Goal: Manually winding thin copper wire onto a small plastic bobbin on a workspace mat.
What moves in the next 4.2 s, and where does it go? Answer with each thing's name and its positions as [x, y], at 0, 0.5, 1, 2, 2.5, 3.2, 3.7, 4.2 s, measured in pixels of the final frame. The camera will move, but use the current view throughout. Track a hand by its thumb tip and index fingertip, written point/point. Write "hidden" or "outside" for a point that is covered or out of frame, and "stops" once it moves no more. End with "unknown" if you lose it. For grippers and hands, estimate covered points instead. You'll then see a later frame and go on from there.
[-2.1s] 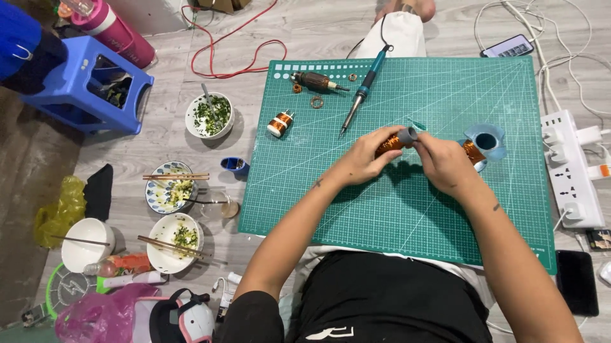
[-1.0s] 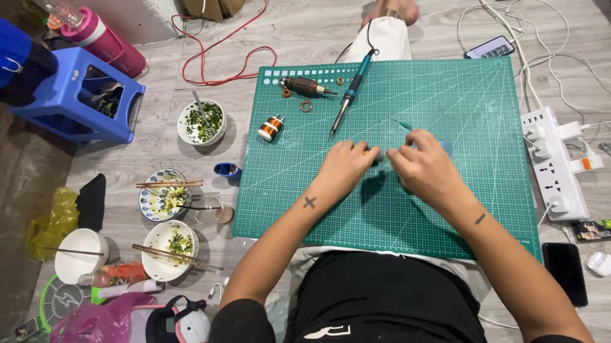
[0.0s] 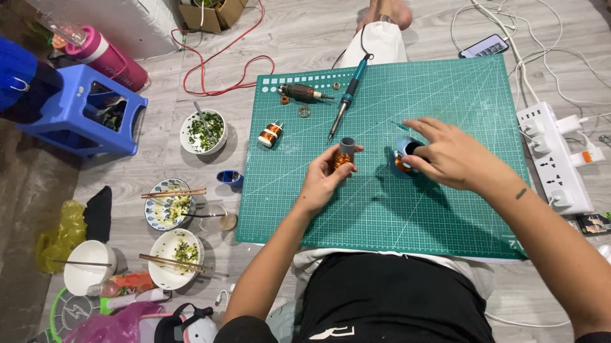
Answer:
grey tube bobbin wound with copper wire: [344, 158] [249, 153] [138, 163] [358, 156] [391, 193] [374, 200] [373, 189] [371, 185]
blue flanged spool of copper wire: [407, 158] [439, 124] [454, 118] [462, 119] stops
left hand: [355, 169]/[355, 148] [259, 152]/[260, 139] [139, 158]/[132, 149] [362, 164]/[361, 141] [382, 196]/[386, 177] [372, 197]/[377, 183] [372, 195]/[380, 176] [372, 194]/[378, 173]
right hand: [406, 153]/[422, 157] [432, 110]/[456, 129] [453, 100]/[478, 122] [389, 189]/[382, 195] [401, 156]/[397, 161] [408, 171]/[392, 169] [399, 174]/[385, 170] [394, 173]/[390, 174]

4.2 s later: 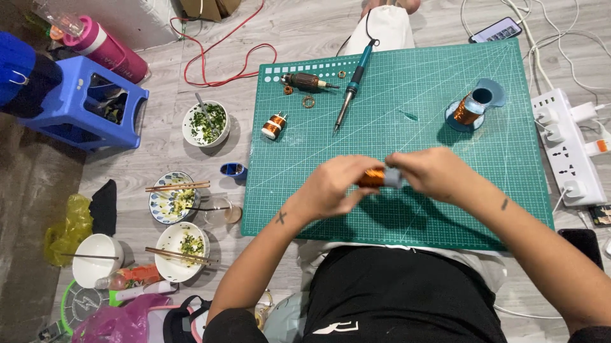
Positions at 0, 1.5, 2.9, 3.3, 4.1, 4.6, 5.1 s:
grey tube bobbin wound with copper wire: [375, 177] [370, 157] [195, 135] [233, 135] [387, 152] [412, 192] [401, 187]
blue flanged spool of copper wire: [472, 107] [472, 107] [467, 106] [466, 119] [477, 120] stops
left hand: [377, 187]/[383, 165] [379, 172]/[380, 141] [198, 131]/[199, 121] [239, 137]/[239, 122] [393, 164]/[393, 138] [402, 196]/[400, 175] [399, 194]/[401, 174]
right hand: [399, 164]/[395, 166] [397, 172]/[394, 166] [457, 121]/[453, 79] [453, 115]/[449, 87] [410, 179]/[409, 193] [420, 176]/[407, 172] [420, 179]/[419, 184]

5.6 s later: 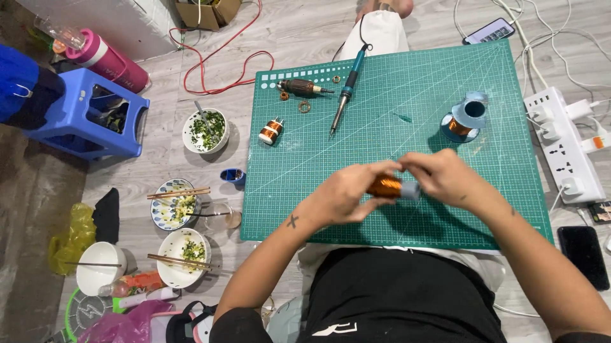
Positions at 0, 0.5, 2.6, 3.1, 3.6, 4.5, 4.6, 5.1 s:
grey tube bobbin wound with copper wire: [388, 187] [389, 178] [365, 139] [329, 144] [183, 155] [374, 130] [372, 127] [393, 150]
left hand: [387, 194]/[395, 162] [390, 188]/[398, 157] [372, 145]/[377, 133] [340, 151]/[344, 138] [191, 155]/[187, 139] [386, 142]/[383, 119] [384, 137]/[377, 117] [382, 158]/[392, 134]
right hand: [411, 166]/[401, 170] [409, 162]/[404, 167] [521, 129]/[504, 121] [465, 109]/[481, 122] [466, 97]/[489, 112] [395, 145]/[387, 145] [395, 142]/[389, 138] [406, 146]/[400, 145]

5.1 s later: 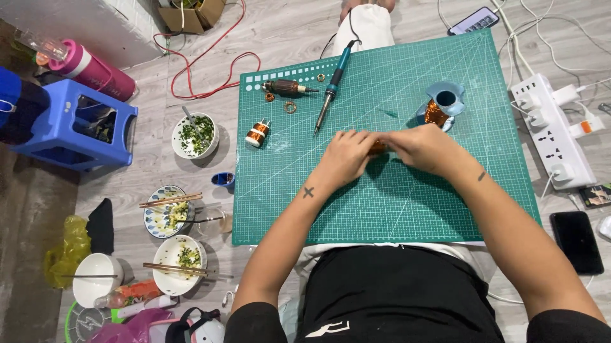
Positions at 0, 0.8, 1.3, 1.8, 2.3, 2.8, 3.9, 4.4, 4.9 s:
grey tube bobbin wound with copper wire: [377, 146] [358, 129] [371, 145] [371, 143] [362, 136] [379, 152] [380, 153] [363, 137] [299, 129]
blue flanged spool of copper wire: [440, 109] [440, 109] [440, 109] [440, 109] [440, 109] [440, 109] [440, 109] [432, 119] [428, 110]
left hand: [367, 154]/[375, 130] [366, 141]/[364, 116] [365, 152]/[375, 131] [372, 153]/[381, 128] [358, 146]/[365, 121] [373, 159]/[385, 133] [377, 159]/[385, 136] [378, 150]/[378, 123] [314, 133]/[307, 112]
right hand: [389, 141]/[382, 140] [386, 145]/[376, 141] [386, 137]/[381, 138] [389, 134]/[378, 132] [380, 148]/[375, 147] [390, 127]/[381, 129] [394, 122]/[391, 122] [424, 104]/[435, 108] [415, 92]/[433, 111]

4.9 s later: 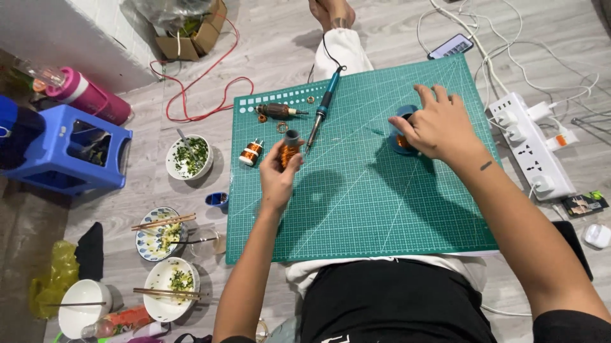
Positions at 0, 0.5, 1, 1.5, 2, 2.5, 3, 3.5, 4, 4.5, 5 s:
grey tube bobbin wound with copper wire: [289, 151] [181, 165] [345, 145] [342, 144] [367, 164] [347, 145] [366, 164] [344, 144] [364, 164] [347, 144] [361, 160]
left hand: [304, 154]/[297, 135] [194, 161]/[190, 154] [355, 157]/[352, 135] [349, 152]/[343, 134] [362, 174]/[369, 150] [348, 155]/[348, 132] [359, 170]/[366, 148] [349, 151]/[345, 131] [355, 170]/[362, 149] [355, 154]/[350, 131] [352, 169]/[360, 147]
right hand: [395, 116]/[413, 133] [394, 108]/[412, 124] [360, 157]/[345, 138] [367, 152]/[359, 158] [378, 143]/[374, 148] [364, 162]/[370, 164] [375, 143]/[368, 146] [364, 163]/[366, 164] [375, 146]/[369, 149] [369, 155]/[369, 156] [368, 150]/[367, 148]

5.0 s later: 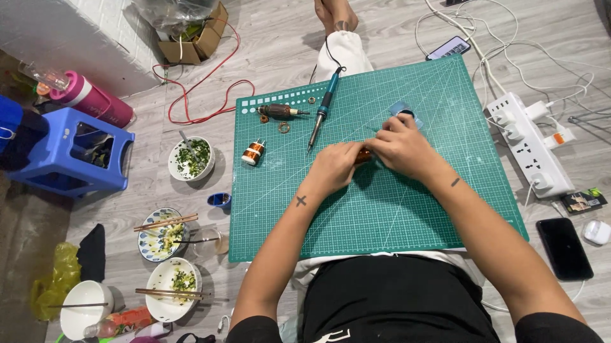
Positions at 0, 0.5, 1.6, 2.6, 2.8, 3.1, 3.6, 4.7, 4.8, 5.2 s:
grey tube bobbin wound with copper wire: [362, 154] [366, 155] [292, 142] [322, 143] [334, 143] [332, 145] [358, 158] [347, 149] [353, 154] [364, 163]
blue flanged spool of copper wire: [401, 121] [397, 125] [398, 127] [412, 112] stops
left hand: [353, 164]/[362, 142] [370, 165]/[374, 141] [304, 142]/[303, 130] [332, 151]/[327, 130] [347, 151]/[340, 131] [336, 156]/[332, 137] [357, 171]/[355, 149] [345, 158]/[344, 141] [349, 164]/[350, 145] [358, 170]/[360, 151]
right hand: [369, 144]/[369, 142] [379, 133]/[378, 132] [384, 114]/[404, 124] [342, 150]/[339, 124] [354, 154]/[340, 148] [357, 171]/[363, 173] [371, 147]/[356, 147] [366, 163]/[363, 163] [366, 162]/[368, 163] [373, 142]/[368, 150]

